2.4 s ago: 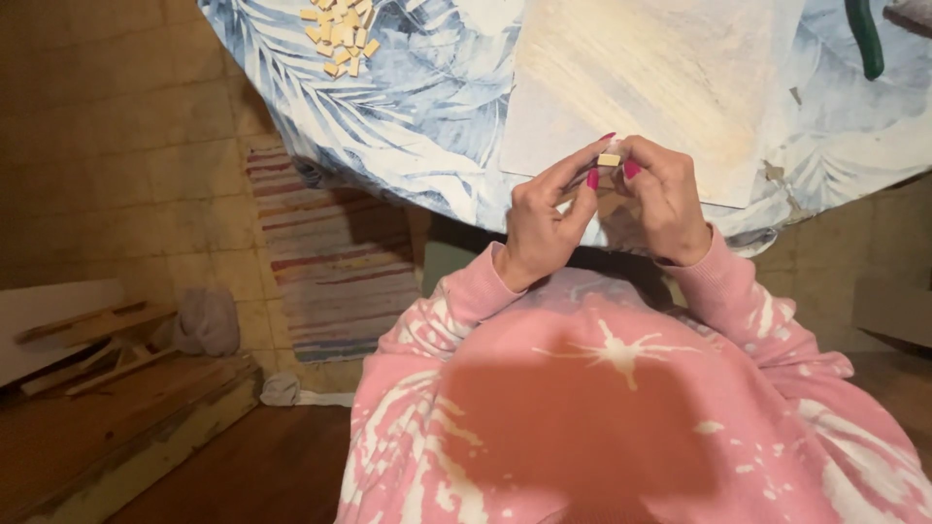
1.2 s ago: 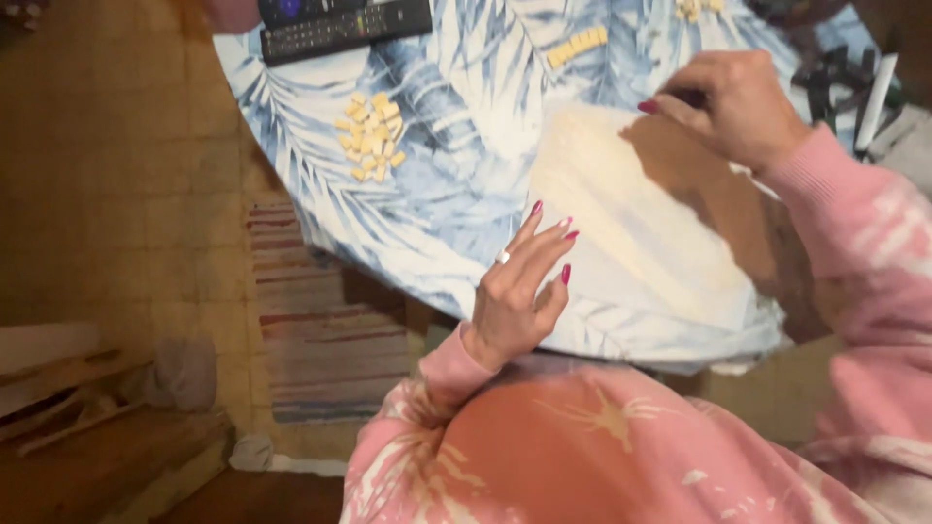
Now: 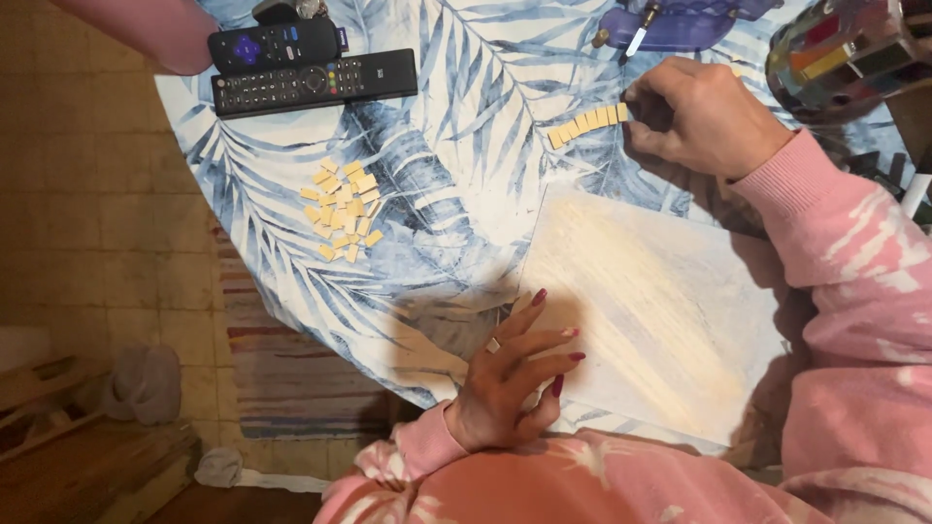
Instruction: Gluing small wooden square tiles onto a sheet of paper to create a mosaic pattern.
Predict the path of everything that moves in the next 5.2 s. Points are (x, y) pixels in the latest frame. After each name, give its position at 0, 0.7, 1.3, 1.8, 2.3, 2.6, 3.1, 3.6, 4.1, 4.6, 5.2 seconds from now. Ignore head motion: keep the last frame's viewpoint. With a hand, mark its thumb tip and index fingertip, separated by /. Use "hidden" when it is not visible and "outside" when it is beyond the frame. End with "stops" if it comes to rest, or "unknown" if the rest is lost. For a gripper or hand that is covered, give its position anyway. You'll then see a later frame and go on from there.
small wooden tile: hidden hidden hidden (385, 179) (490, 295) (565, 377) (564, 391) (569, 397) (567, 409) (571, 409) hidden
left hand: (548, 382)/(571, 360) (554, 384)/(571, 363) (523, 423)/(535, 411) (480, 402)/(482, 385) (540, 421)/(537, 403) (559, 418)/(563, 399) (568, 424)/(569, 413) (553, 424)/(560, 415) (553, 430)/(559, 423) (546, 426)/(552, 421) (576, 425)/(561, 386)
right hand: (631, 130)/(639, 92) (644, 159)/(652, 117) (391, 172)/(360, 157) (418, 184)/(402, 162) (590, 334)/(577, 319) (597, 358)/(588, 344) (593, 376)/(580, 365) (597, 383)/(588, 368) (590, 394)/(584, 391) (588, 396)/(583, 392) (586, 334)/(595, 329)

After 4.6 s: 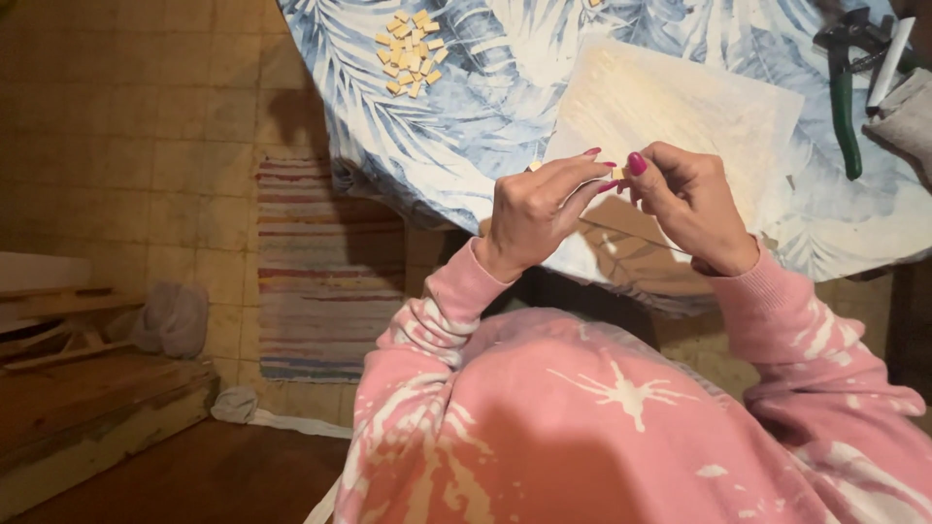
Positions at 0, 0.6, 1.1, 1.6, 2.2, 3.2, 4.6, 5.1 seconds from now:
small wooden tile: (617, 173) hidden hidden hidden hidden hidden (647, 204) (643, 216)
left hand: (598, 183)/(605, 163) (619, 216)/(605, 182) (622, 279)/(626, 208) (621, 285)/(627, 206) (623, 292)/(628, 207) (622, 293)/(626, 203) (628, 225)/(641, 187) (625, 237)/(646, 196)
right hand: (632, 163)/(624, 183) (625, 144)/(631, 151) (644, 174)/(646, 172) (574, 105)/(581, 104) (595, 124)/(606, 128) (660, 194)/(667, 198) (660, 195)/(653, 211) (661, 203)/(654, 217)

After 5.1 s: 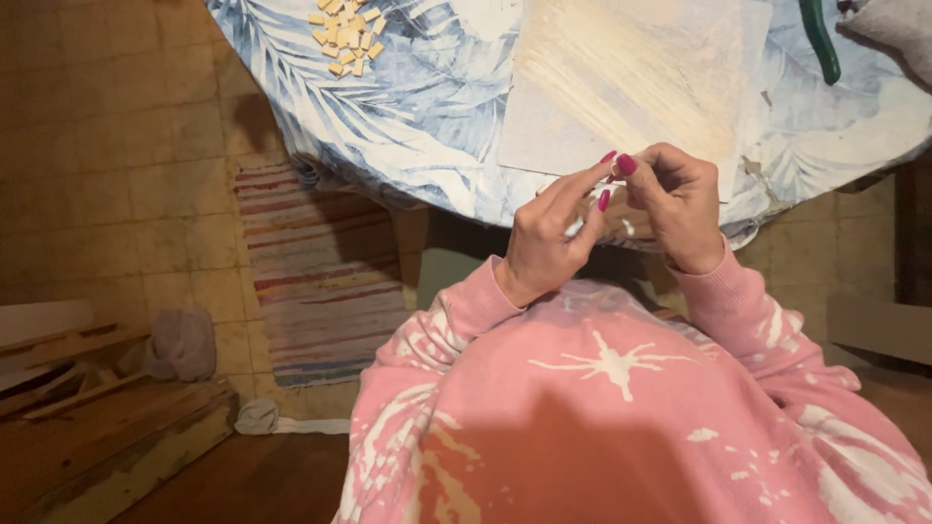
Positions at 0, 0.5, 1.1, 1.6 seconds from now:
left hand: (595, 203)/(609, 157) (604, 187)/(608, 157) (600, 183)/(587, 131) (612, 196)/(599, 144)

